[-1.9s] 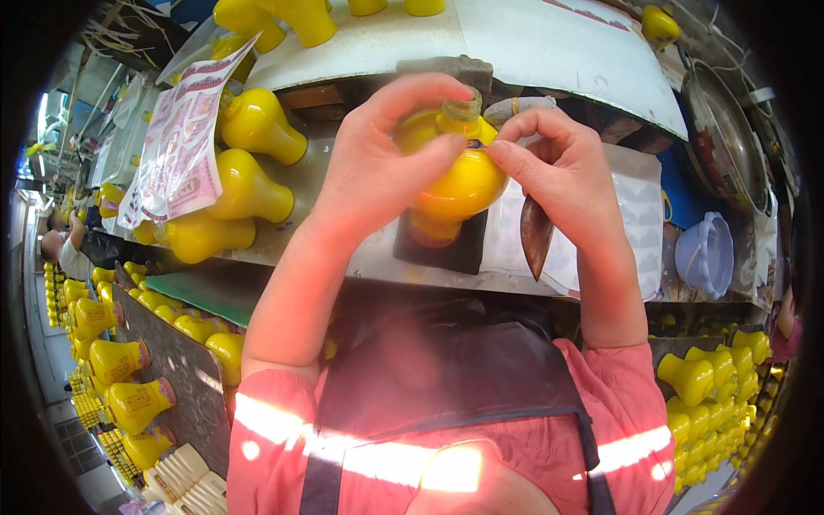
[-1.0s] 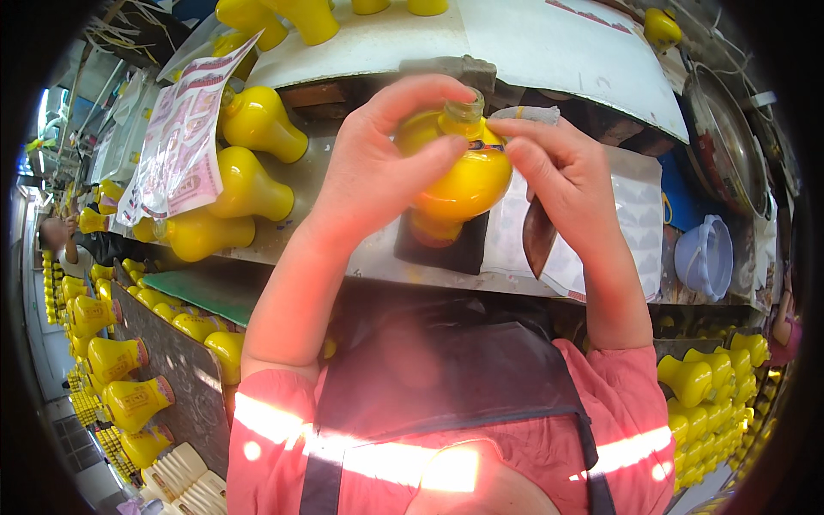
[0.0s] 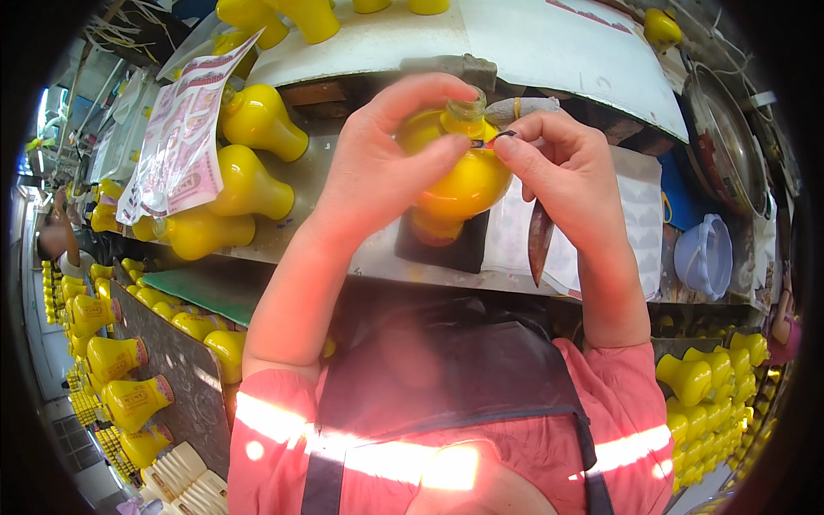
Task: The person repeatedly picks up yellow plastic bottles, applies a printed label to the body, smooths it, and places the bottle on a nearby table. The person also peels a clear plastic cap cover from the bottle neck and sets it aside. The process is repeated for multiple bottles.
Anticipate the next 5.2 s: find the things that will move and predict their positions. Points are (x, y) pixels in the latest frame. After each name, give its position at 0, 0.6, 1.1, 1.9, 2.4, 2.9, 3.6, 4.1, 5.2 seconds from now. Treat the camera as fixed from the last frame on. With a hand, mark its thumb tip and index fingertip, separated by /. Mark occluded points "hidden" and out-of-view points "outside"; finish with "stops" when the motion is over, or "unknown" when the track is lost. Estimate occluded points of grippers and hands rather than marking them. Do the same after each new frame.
yellow bottle with printed decals: (456, 174) (456, 175) (460, 175) (430, 177) (429, 181) (432, 171) (436, 161) (440, 159) (449, 163)
brown pointed scraper: (539, 239) (527, 224) (541, 229) (519, 199) (523, 196) (528, 189) (500, 218) (501, 219) (534, 200)
thin dark decal strip: (489, 140) (487, 136) (483, 137) (442, 142) (444, 147) (444, 131) (449, 121) (451, 120) (458, 124)
left hand: (457, 142)/(466, 97) (456, 144)/(465, 98) (475, 122)/(463, 102) (408, 134)/(418, 94) (410, 138)/(422, 102) (411, 120)/(424, 89) (427, 122)/(430, 80) (434, 117)/(429, 67) (453, 106)/(442, 87)
right hand: (502, 144)/(502, 152) (502, 140)/(505, 136) (505, 133)/(490, 119) (455, 133)/(445, 116) (454, 140)/(451, 124) (457, 130)/(450, 112) (470, 131)/(474, 119) (471, 120)/(473, 112) (487, 98)/(479, 93)

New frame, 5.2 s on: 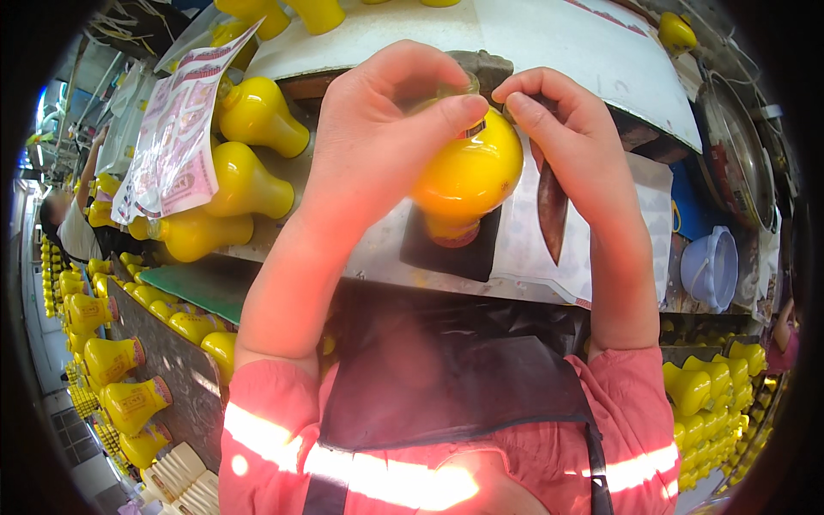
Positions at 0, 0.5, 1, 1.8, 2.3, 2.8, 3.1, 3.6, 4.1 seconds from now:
yellow bottle with printed decals: (463, 170) (454, 160) (461, 163) (458, 162) (456, 162) stops
brown pointed scraper: (551, 212) (541, 189) (539, 192) (542, 194) (536, 195) (523, 196) stops
thin dark decal strip: (475, 127) (455, 116) (456, 117) (457, 119) (453, 114) stops
left hand: (470, 108)/(459, 86) (441, 114)/(441, 63) (463, 116)/(447, 70) (447, 116)/(444, 65) (450, 114)/(443, 66) (429, 101)/(441, 55) (433, 99)/(444, 54) unknown
right hand: (506, 100)/(497, 94) (476, 105)/(468, 96) (475, 104)/(468, 100) (474, 110)/(467, 101) (472, 106)/(465, 98) (478, 98)/(480, 89) stops

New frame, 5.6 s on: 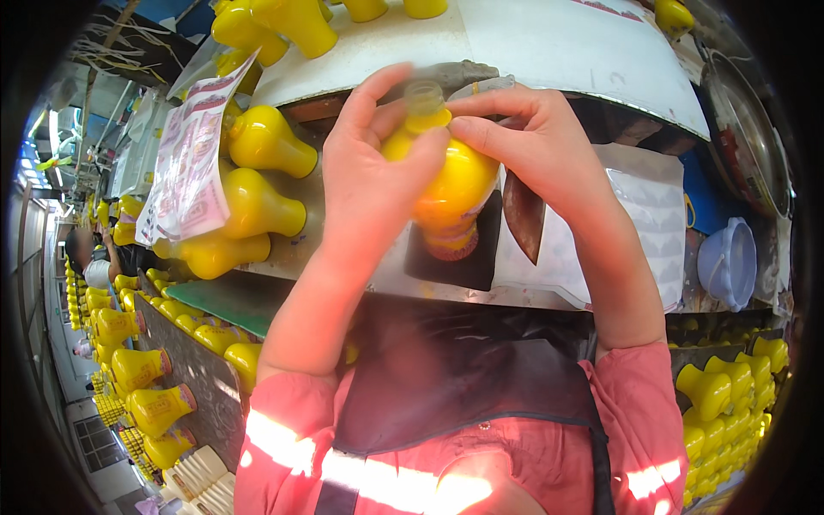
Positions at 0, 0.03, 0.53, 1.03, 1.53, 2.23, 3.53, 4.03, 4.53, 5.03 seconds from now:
yellow bottle with printed decals: (447, 178) (447, 178) (445, 178) (442, 201) (447, 212) (442, 197) (441, 207) (442, 201) (445, 213) (435, 207)
brown pointed scraper: (523, 216) (522, 217) (519, 221) (514, 255) (526, 277) (526, 246) (519, 289) (518, 255) (516, 275) (510, 289)
thin dark decal strip: hidden hidden (436, 139) (444, 163) (443, 176) (434, 162) (439, 172) (447, 176) (455, 181) (441, 180)
left hand: (442, 131)/(417, 78) (441, 131)/(418, 78) (402, 114)/(418, 79) (443, 144)/(428, 114) (431, 160)/(427, 127) (417, 164)/(412, 107) (428, 152)/(421, 125) (433, 169)/(429, 121) (445, 166)/(432, 141) (434, 172)/(420, 140)
right hand: (456, 121)/(446, 111) (456, 122)/(448, 112) (471, 126)/(462, 111) (476, 179)/(476, 146) (484, 189)/(477, 157) (449, 147)/(445, 126) (488, 187)/(470, 167) (463, 165)/(464, 127) (489, 186)/(474, 166) (478, 207)/(463, 186)

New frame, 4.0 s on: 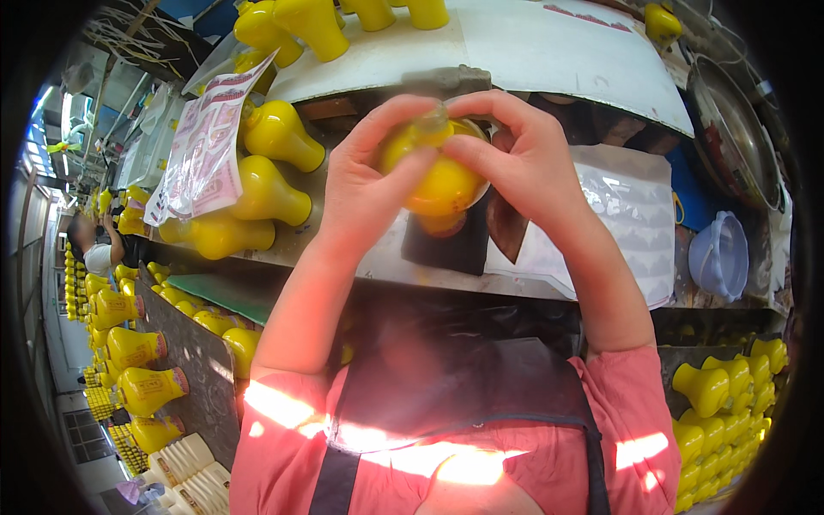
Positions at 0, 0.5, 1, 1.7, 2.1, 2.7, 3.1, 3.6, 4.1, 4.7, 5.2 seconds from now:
yellow bottle with printed decals: (438, 178) (439, 184) (431, 179) (436, 178) (432, 179) (430, 184) (435, 182) (469, 180) (442, 211) (126, 362) (141, 349)
brown pointed scraper: (506, 228) (504, 243) (499, 255) hidden hidden (494, 255) (507, 243) (521, 242) (562, 215) (537, 132) (518, 143)
thin dark decal strip: (442, 152) (449, 157) (437, 156) hidden hidden (425, 157) (429, 154) hidden hidden hidden (120, 335)
left hand: (431, 149)/(428, 108) (440, 142)/(430, 122) (431, 149)/(420, 122) (430, 154)/(417, 131) (422, 154)/(408, 134) (414, 146)/(405, 125) (418, 145)/(413, 122) (449, 144)/(433, 133) (399, 212)/(377, 219) (89, 337)/(89, 338) (104, 335)/(105, 337)
right hand: (457, 146)/(458, 116) (479, 164)/(465, 144) (470, 182)/(455, 159) (461, 204)/(435, 191) (457, 206)/(431, 185) (468, 164)/(451, 141) (466, 141)/(445, 124) (490, 148)/(474, 121) (474, 152)/(453, 131) (455, 63)/(446, 65) (444, 79)/(436, 80)

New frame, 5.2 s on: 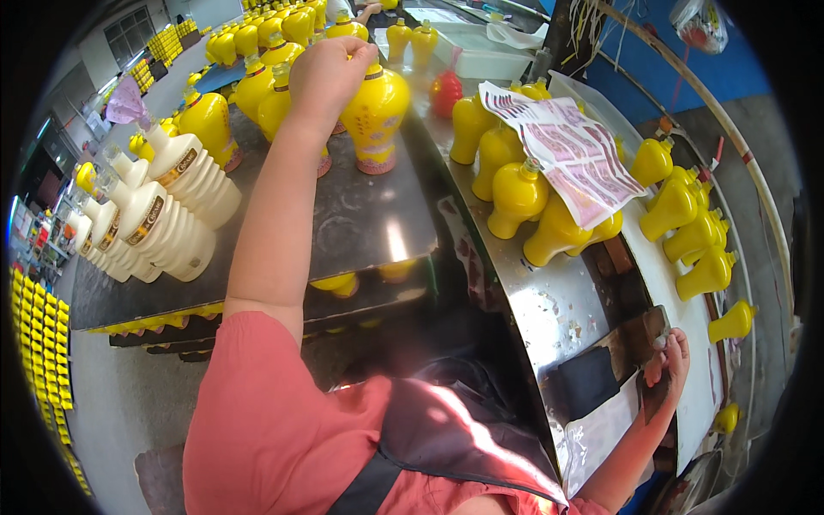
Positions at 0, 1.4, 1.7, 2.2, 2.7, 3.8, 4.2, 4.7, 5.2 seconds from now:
yellow bottle: (671, 206) (659, 201) (673, 217) (623, 353) (622, 347) (614, 354) (611, 354) (614, 350) (625, 350)
brown pointed scraper: (654, 393) (605, 480) (604, 472) (591, 418) (577, 405) (684, 400) (679, 395) (652, 427) (646, 427)
pink patterned decal strip: (715, 373) (715, 373) (715, 373) (715, 373) (715, 373) (712, 374) (710, 383) (698, 381) (693, 382)
left hand: (372, 50)/(359, 49) (686, 187)/(686, 170) (696, 203)/(699, 188) (672, 324)/(676, 321) (620, 360)/(625, 326) (601, 379)/(623, 335) (596, 381)/(615, 338) (596, 374)/(615, 325) (607, 371)/(624, 332)
right hand: (674, 337)/(671, 331) (631, 441)/(616, 435) (629, 428)/(614, 425) (622, 375)/(645, 367) (605, 380)/(637, 373) (699, 373)/(708, 372) (699, 376)/(697, 375) (673, 392)/(677, 385) (662, 390)/(676, 385)

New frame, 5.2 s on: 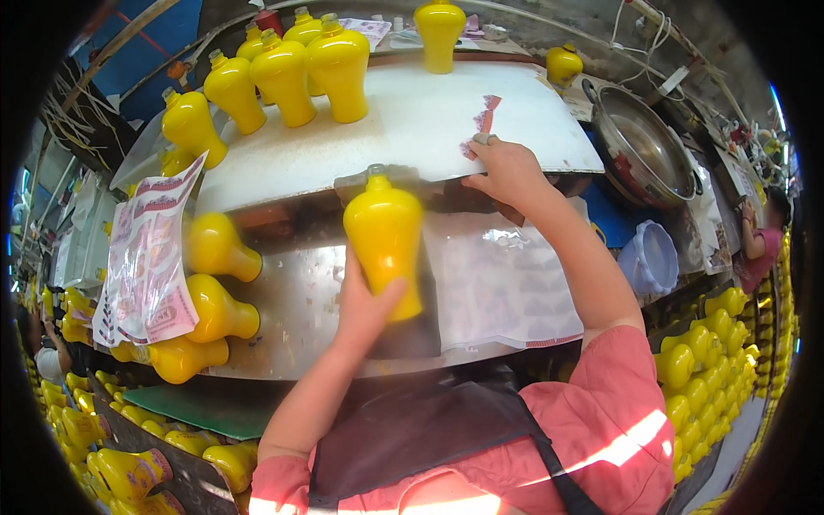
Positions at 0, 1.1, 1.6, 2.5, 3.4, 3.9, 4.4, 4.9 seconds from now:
yellow bottle: (385, 239) (365, 227) (365, 227) (365, 227) (378, 242) (379, 247) stops
brown pointed scraper: (511, 211) (521, 262) (513, 332) (504, 330) (459, 253) (481, 326) (452, 343) (454, 344)
pink patterned decal strip: (483, 125) (468, 173) (426, 289) (401, 305) stops
left hand: (399, 281)/(363, 232) (443, 240)/(420, 191) (424, 244)/(430, 234) (363, 304)/(354, 287) (381, 259)/(361, 227) (380, 294)/(359, 250) (390, 297)/(367, 252) (387, 296)/(364, 254)
right hand: (471, 177)/(475, 149) (493, 176)/(472, 178) (444, 297)/(423, 246) (447, 299)/(460, 304) (423, 189)/(400, 170) (432, 276)/(433, 233) (411, 295)/(421, 248) (410, 298)/(421, 250)

